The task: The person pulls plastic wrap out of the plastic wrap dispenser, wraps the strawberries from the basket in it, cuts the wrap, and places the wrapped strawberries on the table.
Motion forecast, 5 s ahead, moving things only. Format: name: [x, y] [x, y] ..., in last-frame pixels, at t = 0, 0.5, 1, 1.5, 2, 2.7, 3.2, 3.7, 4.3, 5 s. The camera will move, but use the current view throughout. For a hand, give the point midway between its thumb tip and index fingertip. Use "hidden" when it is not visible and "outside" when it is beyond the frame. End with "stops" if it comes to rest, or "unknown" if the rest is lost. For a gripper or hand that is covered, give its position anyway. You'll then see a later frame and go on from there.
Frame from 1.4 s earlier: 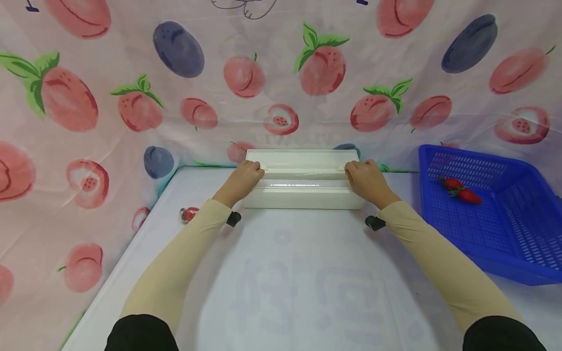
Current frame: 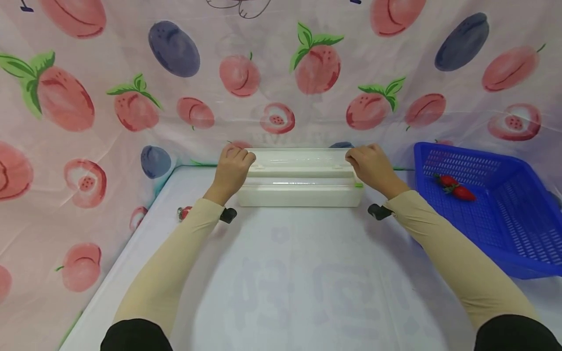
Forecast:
clear plastic wrap sheet: [300, 164] [300, 163] [300, 163] [301, 164] [301, 167] [301, 199] [301, 190] [301, 170] [301, 212] [299, 225]
left hand: [253, 157] [252, 156] [250, 153] [247, 153] [246, 159] [249, 212] [247, 191] [244, 157] [249, 233] [249, 249]
right hand: [348, 159] [350, 155] [354, 152] [356, 151] [359, 155] [354, 208] [362, 186] [364, 155] [360, 224] [352, 250]

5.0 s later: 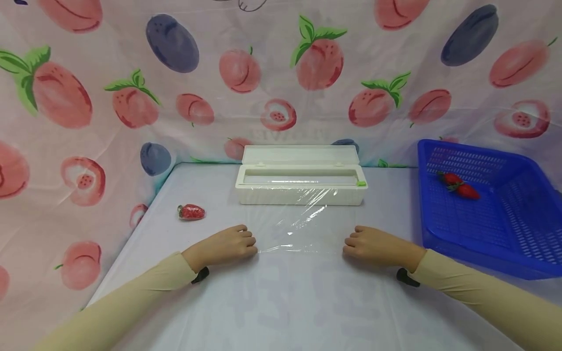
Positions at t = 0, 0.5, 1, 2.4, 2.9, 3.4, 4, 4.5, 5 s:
left hand: [249, 248] [251, 239] [248, 210] [244, 189] stops
right hand: [354, 249] [348, 242] [353, 224] [468, 168] [472, 183] [468, 194] [462, 198] [462, 198] [467, 190]

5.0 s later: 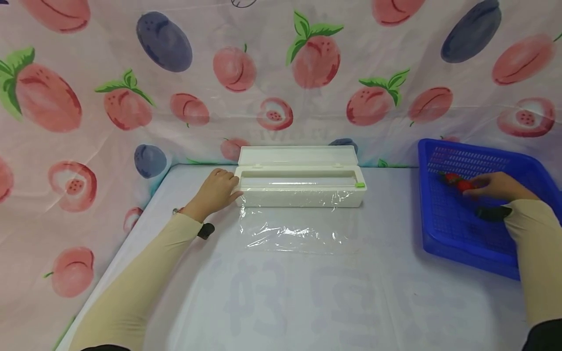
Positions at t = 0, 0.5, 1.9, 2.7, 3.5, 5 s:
red strawberry with green leaves: [466, 186] [478, 174] [389, 163] [312, 215] [300, 229] [300, 229]
left hand: [241, 190] [240, 190] [241, 187] [241, 187] [240, 186] [294, 229]
right hand: [469, 191] [482, 178] [388, 166] [312, 217] [299, 232] [301, 230]

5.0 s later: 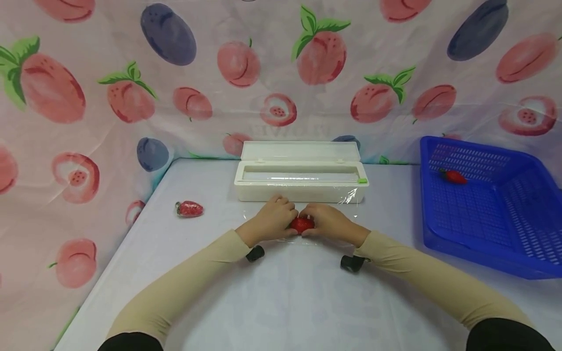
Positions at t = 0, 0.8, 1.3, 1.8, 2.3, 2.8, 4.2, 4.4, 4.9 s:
left hand: [297, 225] [296, 224] [284, 237] [297, 233] [301, 229] [300, 220] [300, 220] [299, 221] [294, 217]
right hand: [303, 227] [314, 226] [328, 242] [328, 239] [329, 226] [329, 221] [309, 222] [307, 222] [306, 219]

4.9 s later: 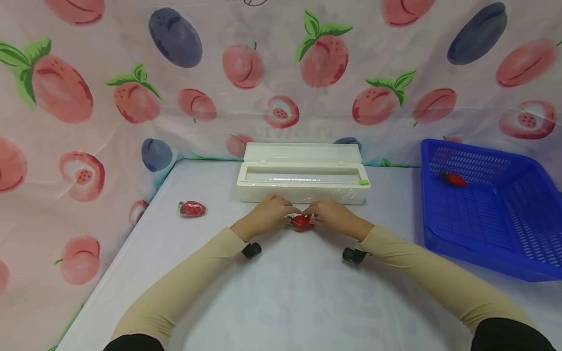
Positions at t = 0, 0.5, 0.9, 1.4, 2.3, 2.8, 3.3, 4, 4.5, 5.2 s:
red strawberry with green leaves: [301, 223] [301, 225] [302, 225] [303, 225] [302, 221] [302, 220] [302, 220] [302, 217] [301, 213] [305, 212]

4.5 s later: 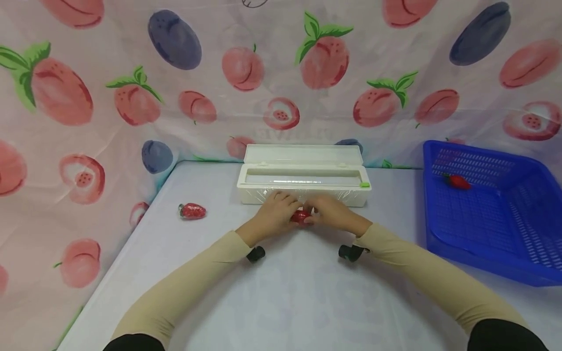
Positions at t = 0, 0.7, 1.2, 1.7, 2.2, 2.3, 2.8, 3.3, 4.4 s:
red strawberry with green leaves: [301, 215] [305, 214] [304, 209] [304, 205] [303, 203] [303, 205] [303, 208] stops
left hand: [303, 216] [300, 213] [301, 209] [300, 204] [300, 204] [300, 203] [296, 207] [299, 212] [301, 212]
right hand: [305, 218] [304, 215] [307, 210] [307, 205] [308, 205] [307, 205] [307, 209] stops

